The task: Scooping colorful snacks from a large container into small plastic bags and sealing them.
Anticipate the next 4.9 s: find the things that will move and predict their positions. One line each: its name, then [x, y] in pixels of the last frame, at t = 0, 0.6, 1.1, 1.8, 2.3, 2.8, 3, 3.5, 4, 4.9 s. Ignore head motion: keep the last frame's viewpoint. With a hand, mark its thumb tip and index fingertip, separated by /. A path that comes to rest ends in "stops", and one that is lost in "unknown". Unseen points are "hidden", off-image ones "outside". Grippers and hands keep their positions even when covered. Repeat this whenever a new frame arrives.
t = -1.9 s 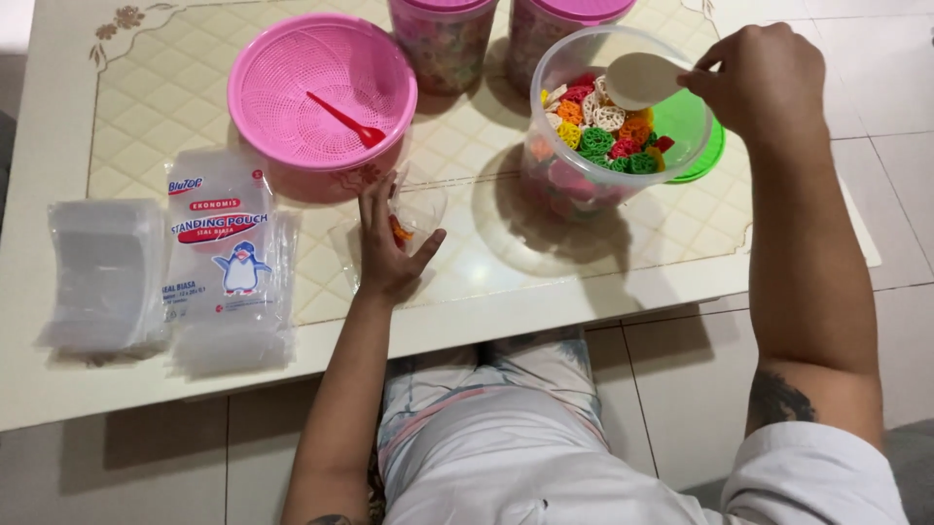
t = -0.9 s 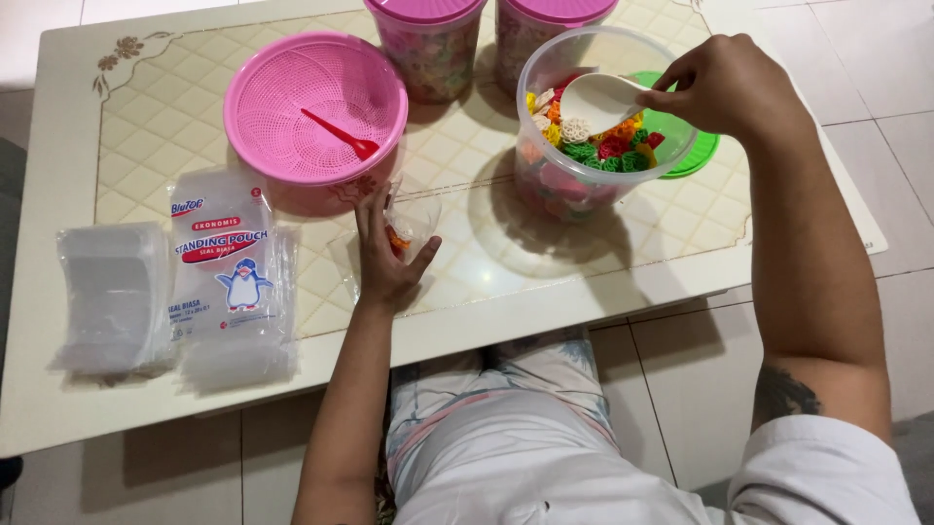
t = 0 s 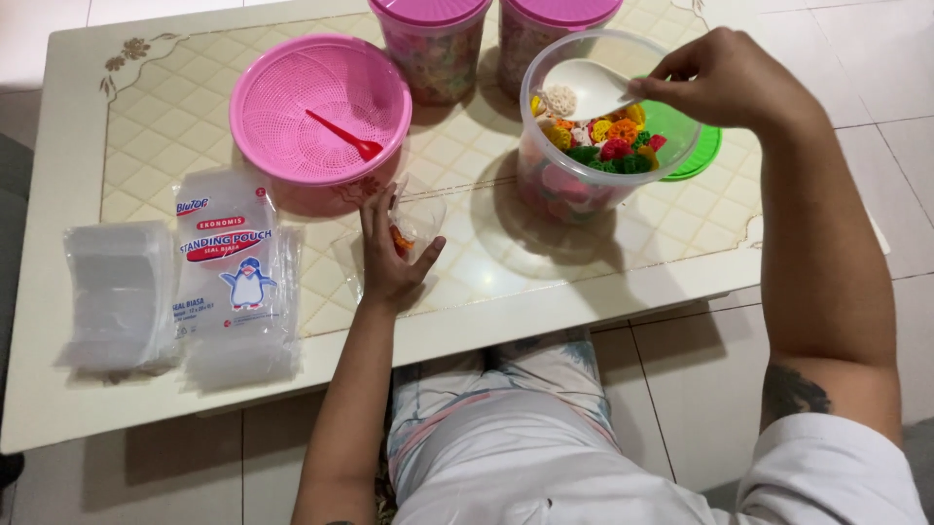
white plastic serving spoon: [603, 89] [464, 171] [562, 64] [603, 93] [618, 107] [613, 104] [610, 98] [568, 113] [463, 181] [621, 114]
cream lattice snack piece: [559, 99] [426, 198] hidden hidden hidden hidden hidden hidden hidden hidden
cream round snack piece: hidden hidden hidden hidden [579, 120] [573, 114] [570, 104] [529, 122] [481, 161] [409, 220]
right hand: [632, 90]/[651, 102] [488, 157]/[507, 163] [595, 68]/[616, 70] [618, 103]/[647, 122] [639, 109]/[662, 107] [632, 104]/[652, 105] [635, 101]/[655, 104] [598, 112]/[614, 121] [481, 170]/[506, 172] [649, 114]/[667, 119]

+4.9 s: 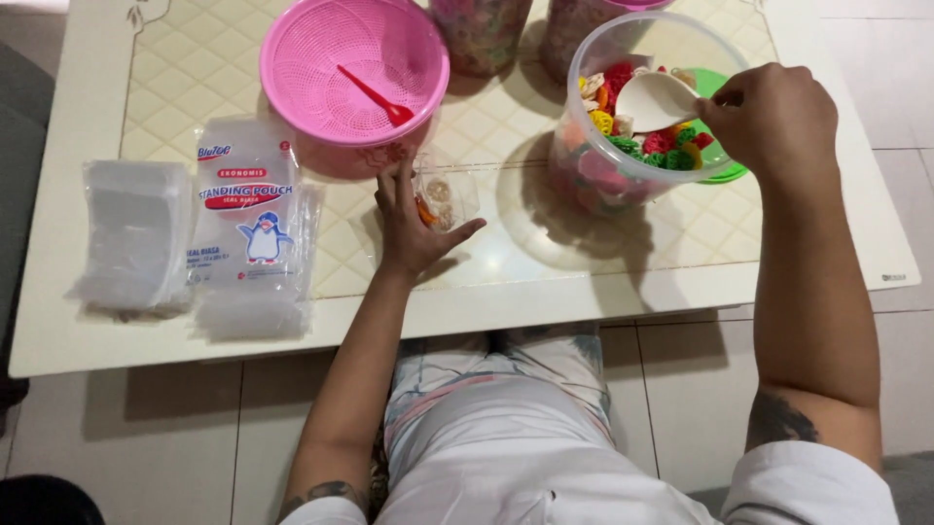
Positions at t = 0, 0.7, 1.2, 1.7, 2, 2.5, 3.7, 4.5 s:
small clear pouch with snacks: [438, 204] [446, 202] [475, 191] [469, 197] [461, 199] [465, 214] [460, 228] [463, 224]
left hand: [482, 222]/[411, 147] [431, 181]/[419, 169] [458, 212]/[453, 190] [465, 222]/[455, 198] [459, 221]/[448, 195] [472, 237]/[457, 210] [456, 211]/[453, 220] [464, 215]/[459, 218]
right hand: [702, 105]/[720, 114] [529, 214]/[530, 185] [470, 218]/[483, 204] [466, 233]/[480, 218] [465, 241]/[472, 220] [476, 216]/[488, 220] [457, 217]/[478, 230] [462, 227]/[474, 229]

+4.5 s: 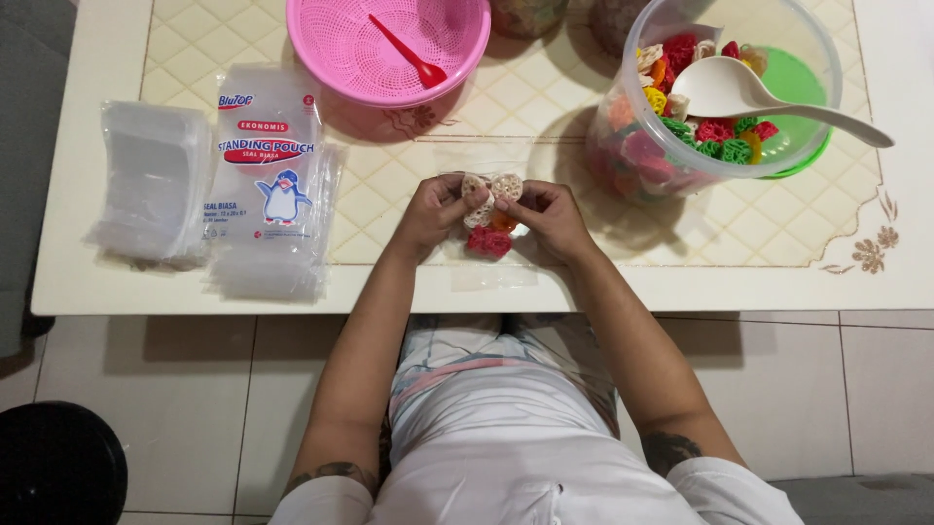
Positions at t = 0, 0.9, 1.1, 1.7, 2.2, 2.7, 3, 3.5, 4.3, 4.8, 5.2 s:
small clear pouch with snacks: [492, 201] [495, 193] [495, 194] [493, 194] [496, 206] [500, 199] [501, 193] [492, 184] [477, 176] stops
left hand: [496, 192]/[489, 195] [492, 186]/[485, 193] [498, 197]/[490, 190] [486, 187]/[485, 183] [493, 198]/[492, 196] [487, 189]/[485, 198] [489, 184]/[479, 193] [468, 170]/[482, 166] [499, 193]/[501, 176] [489, 187]/[498, 176] [480, 179]/[500, 172]
right hand: [491, 204]/[503, 208] [500, 197]/[509, 204] [501, 199]/[507, 201] [484, 201]/[499, 205] [491, 202]/[497, 204] [496, 199]/[503, 197] [505, 186]/[508, 200] [486, 213]/[492, 194] [482, 220]/[485, 204] stops

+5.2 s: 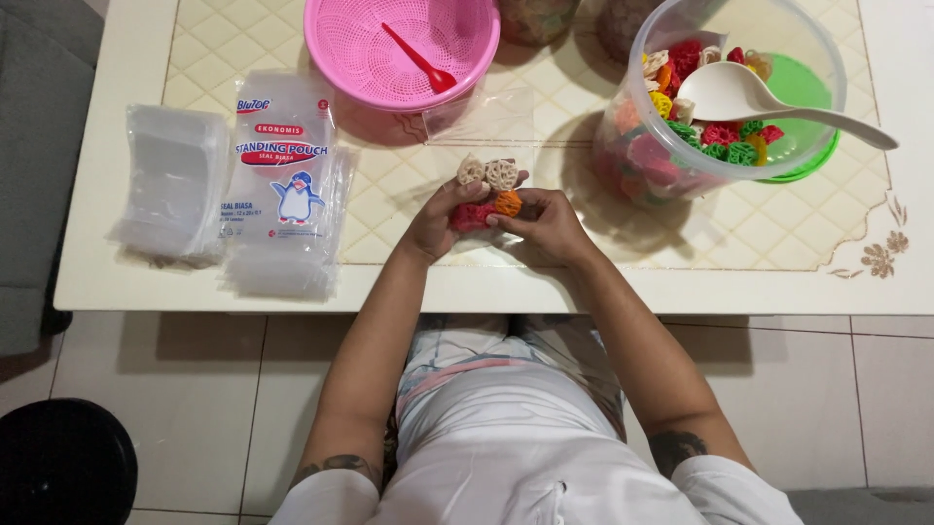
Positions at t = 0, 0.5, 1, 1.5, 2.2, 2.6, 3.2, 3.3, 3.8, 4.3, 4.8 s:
small clear pouch with snacks: [486, 176] [493, 180] [494, 192] [487, 193] [496, 195] [492, 194] [493, 192] [494, 192] [485, 183] [475, 180] [469, 174]
left hand: [487, 178]/[507, 171] [491, 184]/[501, 177] [508, 209]/[493, 196] [479, 171]/[476, 182] [515, 204]/[513, 194] [509, 214]/[496, 193] [497, 190]/[486, 190] [500, 192]/[487, 186] [466, 159]/[474, 164] [483, 177]/[480, 172] [463, 166]/[472, 158]
right hand: [485, 222]/[493, 203] [502, 224]/[507, 201] [502, 208]/[502, 190] [493, 224]/[491, 201] [502, 194]/[505, 189] [495, 193]/[496, 187] [490, 187]/[491, 183] [496, 186]/[499, 181] [495, 193]/[495, 172] [501, 211]/[506, 202] [508, 186]/[497, 189]

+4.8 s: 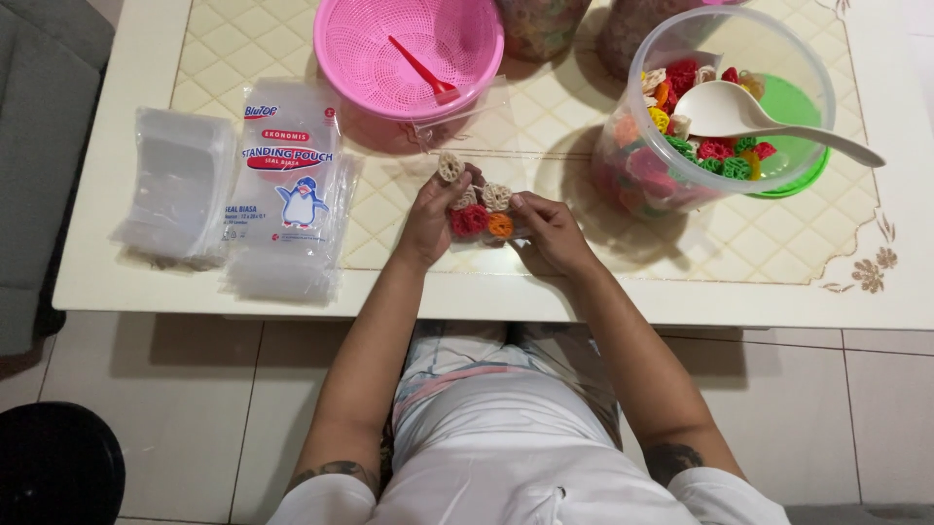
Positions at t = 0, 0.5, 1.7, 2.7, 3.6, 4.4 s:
small clear pouch with snacks: [473, 185] [478, 181] [494, 176] [493, 170] [479, 183] [450, 195]
left hand: [468, 177]/[476, 169] [488, 189]/[481, 161] [484, 189]/[485, 188] [491, 194]/[486, 171] [459, 171]/[487, 169] [433, 148]/[440, 156]
right hand: [511, 197]/[500, 200] [498, 223]/[501, 207] [511, 206]/[510, 193] [509, 206]/[520, 191] [760, 127]/[767, 125] [772, 118]/[773, 114]

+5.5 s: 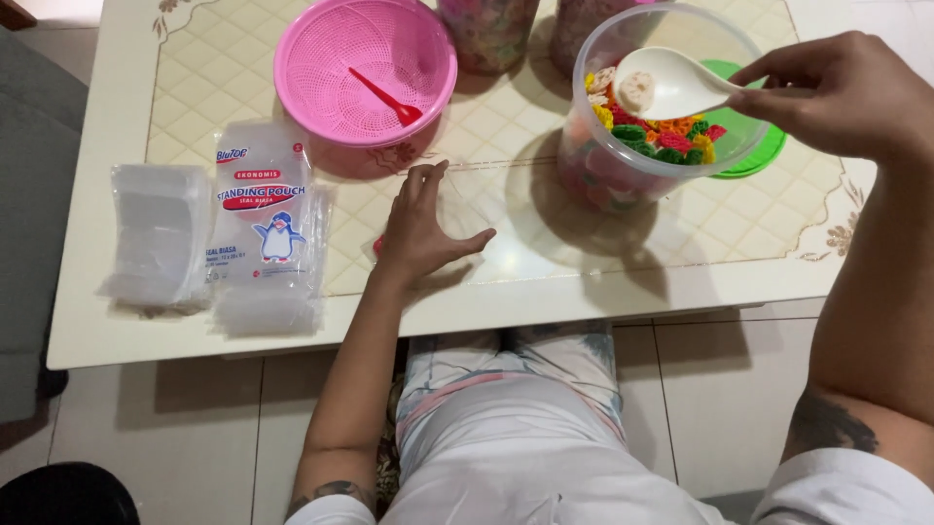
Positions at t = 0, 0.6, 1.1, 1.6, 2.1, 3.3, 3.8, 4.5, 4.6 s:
white plastic serving spoon: [692, 86] [549, 165] [541, 175] [699, 64] [677, 111] [657, 131] [656, 135] [681, 113] [689, 118]
small clear pouch with snacks: [442, 236] [463, 235] [464, 232] [456, 242] [465, 239] stops
cream round snack piece: [635, 90] [506, 185] [468, 228] hidden hidden hidden hidden hidden hidden
left hand: [491, 236]/[445, 162] [506, 250]/[458, 161] [511, 244]/[451, 149] [501, 256]/[459, 164] [506, 258]/[469, 168] stops
right hand: [737, 98]/[738, 95] [597, 177]/[585, 157] [581, 187]/[584, 177] [737, 63]/[753, 55] [704, 110]/[724, 110] [685, 133]/[695, 126] [687, 139]/[691, 129] [714, 112]/[734, 111] [720, 116]/[747, 113]

